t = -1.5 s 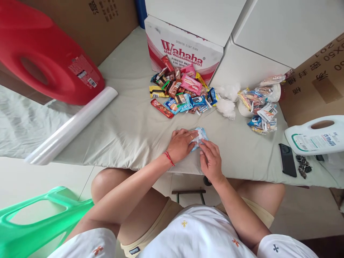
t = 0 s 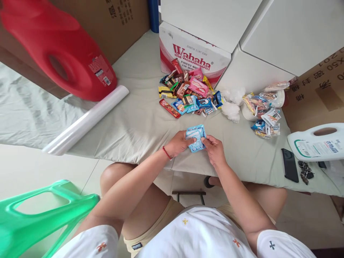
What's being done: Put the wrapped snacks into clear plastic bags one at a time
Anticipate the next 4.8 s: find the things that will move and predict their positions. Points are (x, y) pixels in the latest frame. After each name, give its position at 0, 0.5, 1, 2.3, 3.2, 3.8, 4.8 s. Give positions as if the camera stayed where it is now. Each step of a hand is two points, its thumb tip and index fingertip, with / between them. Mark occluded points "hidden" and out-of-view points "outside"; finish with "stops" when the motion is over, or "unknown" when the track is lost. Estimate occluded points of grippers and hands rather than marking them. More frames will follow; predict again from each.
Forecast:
light blue snack packet in clear plastic: (196, 138) (204, 151) hidden (273, 112) stops
thin clear plastic bag: hidden hidden hidden (243, 82) (255, 75) (211, 129) (187, 116)
white wad of plastic bags: (231, 111) (231, 111) (231, 111) (241, 85) (247, 84) (198, 135) (192, 137)
left hand: (200, 141)/(200, 139) (205, 150)/(199, 144) (199, 142)/(196, 138) (194, 137)/(192, 139) (199, 134)/(196, 136) (202, 137)/(199, 129) (181, 117)/(180, 115)
right hand: (201, 138)/(199, 137) (204, 150)/(206, 151) unknown

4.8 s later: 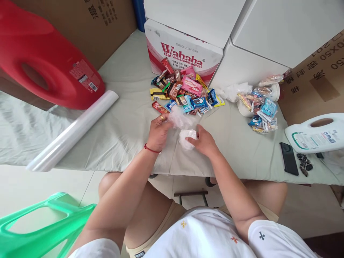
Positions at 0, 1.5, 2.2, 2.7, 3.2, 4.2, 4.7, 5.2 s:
thin clear plastic bag: (182, 118) (194, 136) (192, 138) (190, 138) (190, 135) (190, 138) (189, 135) (210, 143)
white wad of plastic bags: (188, 139) (241, 81) stops
left hand: (175, 120)/(174, 118) (189, 126)/(179, 140) (186, 122)/(183, 131) (182, 119)/(181, 130) (179, 117)/(179, 124) (172, 112)/(172, 122) (179, 119)/(188, 122) (186, 129)/(190, 123)
right hand: (187, 139)/(192, 133) (205, 135)/(205, 134) (211, 135)/(208, 131) (201, 147)/(199, 134) (208, 145)/(206, 145) (225, 152)/(218, 152) (190, 137)/(190, 135) (210, 145)/(209, 143)

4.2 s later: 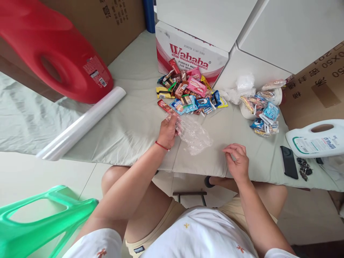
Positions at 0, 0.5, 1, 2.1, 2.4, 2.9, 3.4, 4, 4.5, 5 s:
thin clear plastic bag: (193, 136) (193, 133) (214, 141) (218, 125) (214, 124) (206, 130) (205, 131) (198, 134) (195, 134) (196, 136)
left hand: (178, 110)/(177, 120) (185, 116)/(193, 120) (190, 126)/(194, 122) (189, 116)/(193, 125) (200, 130)/(192, 119) (194, 127)/(193, 125) (189, 114)/(190, 123) (183, 113)/(179, 119) (181, 119)/(178, 128) (180, 125)/(175, 108)
right hand: (227, 151)/(220, 151) (194, 135)/(193, 133) (214, 143)/(213, 142) (206, 130)/(203, 129) (199, 129)/(197, 130) (204, 133)/(198, 130) (198, 130)/(195, 129) (215, 137)/(215, 136) (205, 129)/(209, 122) (213, 125)/(215, 126)

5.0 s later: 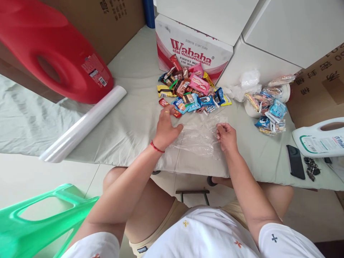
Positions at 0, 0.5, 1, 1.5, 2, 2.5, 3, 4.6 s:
thin clear plastic bag: (199, 136) (202, 137) (204, 138) (207, 137) (208, 137) (208, 136) (208, 137) (205, 142)
left hand: (183, 125)/(177, 107) (189, 117)/(185, 125) (177, 114)/(173, 110) (187, 125)/(191, 121) (186, 127)/(191, 121) (188, 131)/(191, 121) (188, 129)/(190, 120) (193, 136)/(191, 122)
right hand: (217, 124)/(218, 126) (221, 127)/(221, 129) (220, 129)/(223, 123) (230, 115)/(229, 115) (197, 162)/(193, 163) (195, 165)/(193, 162) (192, 159)/(189, 163) unknown

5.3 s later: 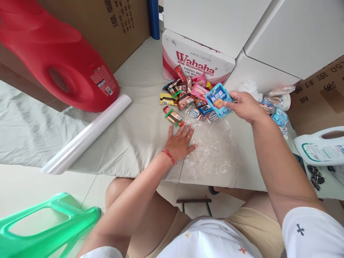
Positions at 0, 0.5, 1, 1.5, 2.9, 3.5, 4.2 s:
thin clear plastic bag: (211, 150) (211, 150) (211, 150) (211, 150) (213, 153) (215, 152) (219, 140)
blue biscuit packet: (219, 100) (209, 139) (211, 139) (211, 139) (211, 140) (212, 140) (214, 140)
right hand: (220, 102)/(219, 102) (209, 138)/(204, 127) (210, 148)/(207, 130) (218, 124)/(220, 112) (227, 141)/(221, 142) (230, 151)/(227, 149) (235, 140)/(230, 141)

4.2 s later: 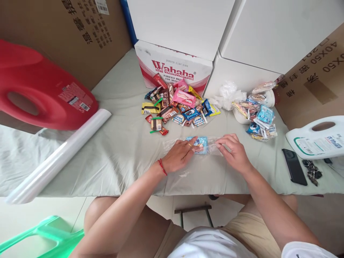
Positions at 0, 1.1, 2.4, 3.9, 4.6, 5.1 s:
thin clear plastic bag: (201, 146) (189, 142) (200, 152) (188, 144) (184, 144) (196, 150)
blue biscuit packet: (198, 145) (196, 143) (201, 152) (194, 153) (188, 151) (196, 152)
left hand: (195, 149)/(201, 147) (165, 134)/(167, 131) (195, 155)/(199, 154) (192, 150)/(195, 152) (179, 136)/(175, 138) (191, 159)/(196, 161)
right hand: (218, 145)/(214, 146) (205, 136)/(204, 138) (211, 156)/(213, 153) (196, 159)/(190, 149) (195, 160)/(189, 151) (195, 158)/(204, 137)

